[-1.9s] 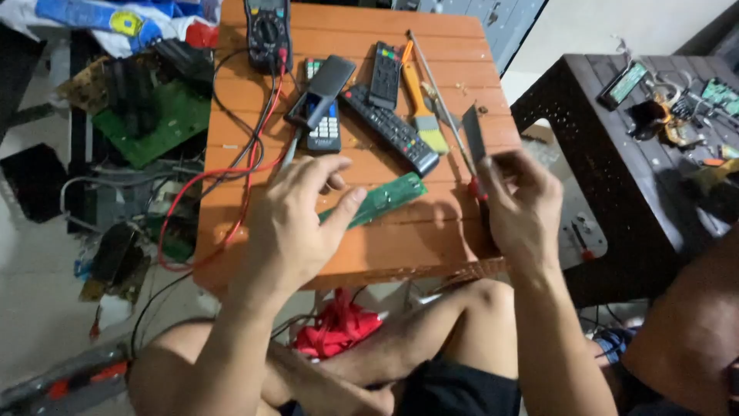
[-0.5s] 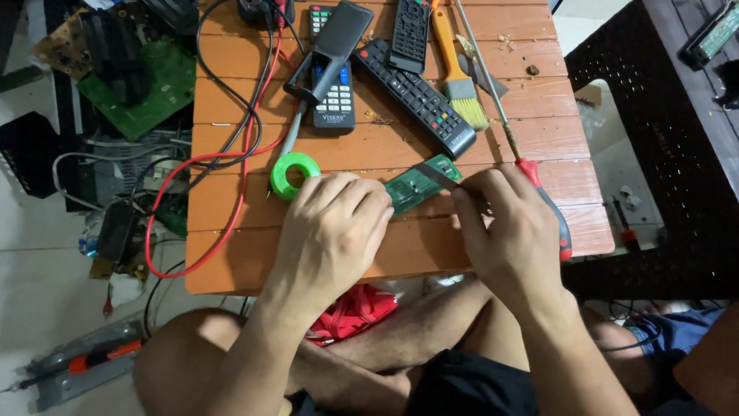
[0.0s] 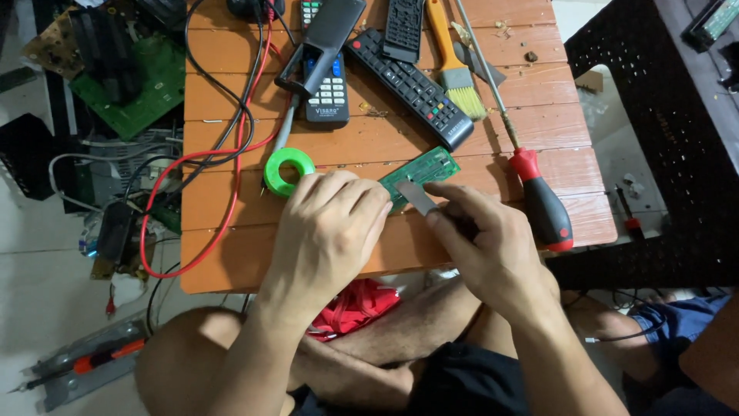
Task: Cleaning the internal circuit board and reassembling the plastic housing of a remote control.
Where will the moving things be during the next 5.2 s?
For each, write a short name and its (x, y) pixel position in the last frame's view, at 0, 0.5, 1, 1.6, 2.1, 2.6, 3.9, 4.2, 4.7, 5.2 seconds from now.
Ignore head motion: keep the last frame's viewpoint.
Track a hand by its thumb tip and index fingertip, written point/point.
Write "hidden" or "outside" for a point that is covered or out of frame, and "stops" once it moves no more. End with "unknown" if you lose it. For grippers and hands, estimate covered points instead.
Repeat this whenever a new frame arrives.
green remote circuit board: (400, 185) (404, 183) (404, 183) (406, 182) (379, 203) (396, 192) outside outside outside outside
flat metal blade: (421, 201) (420, 205) (418, 205) (409, 210) (513, 106) (514, 132) stops
black remote back housing: (321, 42) (321, 42) (321, 42) (321, 42) (321, 42) (321, 42) outside outside stops
left hand: (386, 202)/(383, 199) (387, 203)/(387, 198) (392, 206)/(393, 199) (401, 210)/(400, 209) (254, 155)/(252, 152) (278, 85)/(288, 90) outside outside outside outside
right hand: (437, 223)/(430, 190) (434, 230)/(430, 198) (430, 231)/(426, 199) (418, 229)/(413, 210) (529, 123)/(528, 106) (411, 218)/(393, 194) outside (393, 3)/outside (392, 18)/outside (383, 26)/outside

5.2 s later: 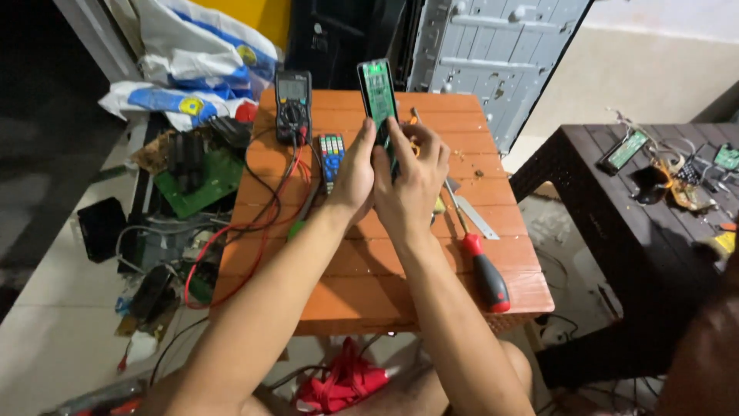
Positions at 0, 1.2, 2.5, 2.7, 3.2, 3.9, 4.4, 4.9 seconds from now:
green remote circuit board: (380, 110) (380, 121) hidden hidden hidden (321, 125) (340, 130) (357, 138)
black remote back housing: (367, 106) (367, 114) (367, 124) (366, 125) (344, 144) (322, 133) (340, 135) (355, 144)
black remote front cover with keypad: (389, 140) (389, 140) (389, 140) (389, 140) (389, 140) (389, 140) (397, 125) (394, 123)
left hand: (369, 121)/(392, 115) (379, 102)/(385, 108) (367, 112)/(370, 143) (367, 115)/(373, 136) (322, 102)/(352, 114) (279, 92)/(329, 96) (326, 100)/(349, 98) (345, 108)/(367, 108)
right hand: (374, 145)/(387, 117) (388, 151)/(398, 118) (392, 140)/(385, 149) (385, 139)/(380, 152) (347, 170)/(352, 157) (396, 149)/(409, 139) (408, 130)/(417, 127) (414, 147)/(418, 137)

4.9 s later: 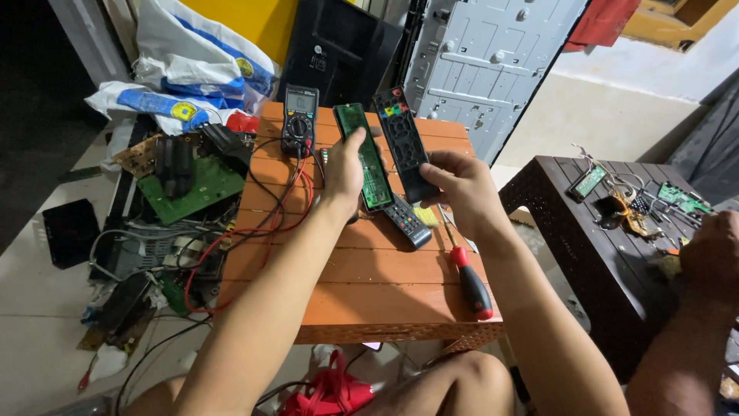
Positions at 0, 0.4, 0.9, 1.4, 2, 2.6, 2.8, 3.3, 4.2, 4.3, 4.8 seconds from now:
green remote circuit board: (366, 157) (369, 159) (383, 165) (383, 165) (366, 153) hidden hidden hidden hidden hidden hidden
black remote back housing: (366, 162) (369, 162) (383, 169) (383, 168) (367, 165) (362, 166) (363, 170) (397, 183) stops
black remote front cover with keypad: (405, 146) (410, 141) (431, 137) (439, 142) (378, 141) (363, 148) (362, 154) (398, 179) (395, 185) stops
left hand: (360, 129)/(378, 131) (365, 127)/(385, 132) (396, 135)/(406, 148) (391, 135)/(404, 145) (342, 117)/(380, 142) (330, 121)/(387, 129) (358, 118)/(384, 135) (407, 149)/(417, 172) (409, 143)/(418, 180) (409, 142)/(416, 180) (405, 136)/(421, 183)
right hand: (424, 168)/(424, 160) (427, 167)/(428, 157) (443, 167)/(443, 157) (450, 173)/(451, 164) (394, 166)/(397, 158) (368, 188)/(361, 169) (372, 192)/(360, 170) (428, 130)/(411, 135) (421, 138)/(413, 146) stops

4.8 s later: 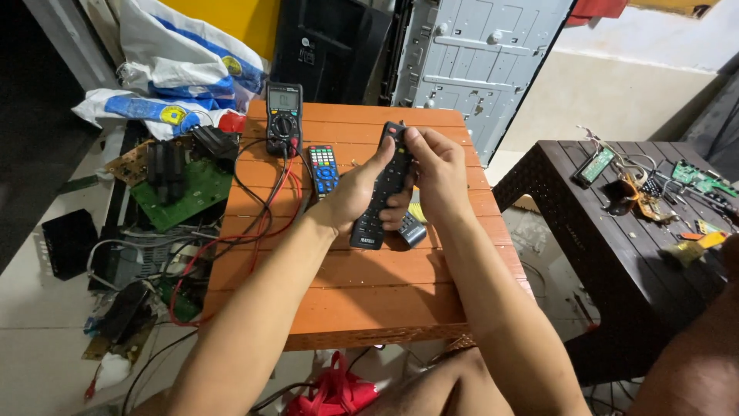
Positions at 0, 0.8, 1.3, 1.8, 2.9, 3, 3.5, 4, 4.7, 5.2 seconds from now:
black remote back housing: (382, 188) (383, 182) (340, 173) (341, 170) (342, 181) (342, 183) (348, 176) (356, 167) (347, 179) (372, 179)
black remote front cover with keypad: (382, 186) (384, 179) (343, 169) (344, 168) (346, 178) (346, 180) (350, 171) (358, 162) (351, 177) (376, 174)
left hand: (386, 132)/(407, 182) (371, 125)/(405, 171) (286, 119)/(330, 141) (319, 115)/(330, 141) (307, 108)/(311, 144) (318, 120)/(312, 151) (342, 132)/(335, 137) (327, 106)/(354, 121) (299, 118)/(331, 150) (347, 130)/(382, 165)
right hand: (411, 130)/(400, 136) (410, 129)/(395, 131) (355, 195)/(351, 173) (355, 195)/(354, 174) (360, 195)/(359, 176) (352, 197)/(354, 178) (371, 186)/(367, 176) (367, 189)/(376, 185) (357, 201)/(360, 188) (382, 186)/(391, 171)

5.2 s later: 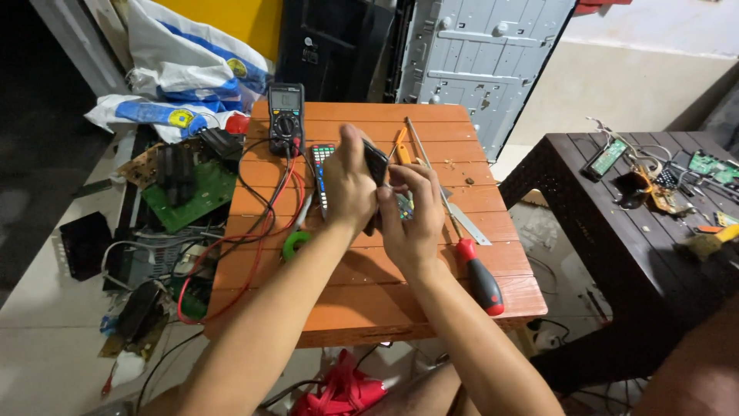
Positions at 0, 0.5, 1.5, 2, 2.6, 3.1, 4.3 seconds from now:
green remote circuit board: hidden hidden hidden hidden hidden (357, 125) (415, 167)
black remote back housing: (374, 176) (406, 191) (426, 183) (402, 161) (386, 169) (365, 161) (407, 191)
black remote front cover with keypad: (378, 170) (411, 187) (431, 178) (407, 153) (403, 160) (388, 168) hidden
left hand: (347, 127)/(384, 161) (396, 172)/(404, 180) (424, 164)/(412, 191) (383, 130)/(423, 154) (372, 126)/(399, 146) (343, 133)/(375, 155) (426, 166)/(426, 185)
right hand: (384, 183)/(392, 167) (418, 191)/(416, 182) (438, 185)/(436, 175) (394, 178)/(422, 138) (403, 178)/(413, 139) (379, 185)/(402, 151) (429, 170)/(433, 139)

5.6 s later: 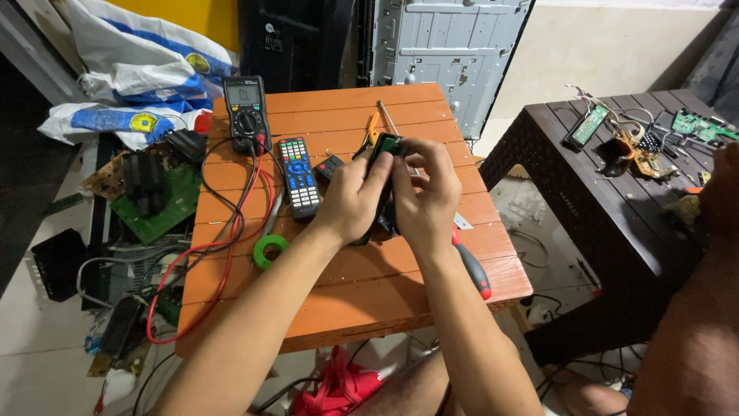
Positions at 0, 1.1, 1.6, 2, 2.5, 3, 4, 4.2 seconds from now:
green remote circuit board: (389, 156) hidden hidden (384, 154) (391, 157) (383, 150) (368, 145) (362, 144)
black remote back housing: (380, 187) (376, 175) (357, 161) (361, 162) (359, 161) (367, 155) (367, 173) (362, 173)
left hand: (390, 156)/(392, 188) (387, 187)/(389, 126) (336, 129)/(375, 136) (354, 132)/(379, 132) (351, 133)/(372, 131) (365, 145)/(377, 136) (359, 139)/(384, 127) (361, 135)/(379, 122)
right hand: (398, 157)/(402, 141) (397, 174)/(396, 150) (393, 180)/(386, 129) (379, 170)/(394, 128) (383, 168)/(397, 131) (374, 170)/(391, 130) (370, 168)/(372, 135) (365, 170)/(363, 131)

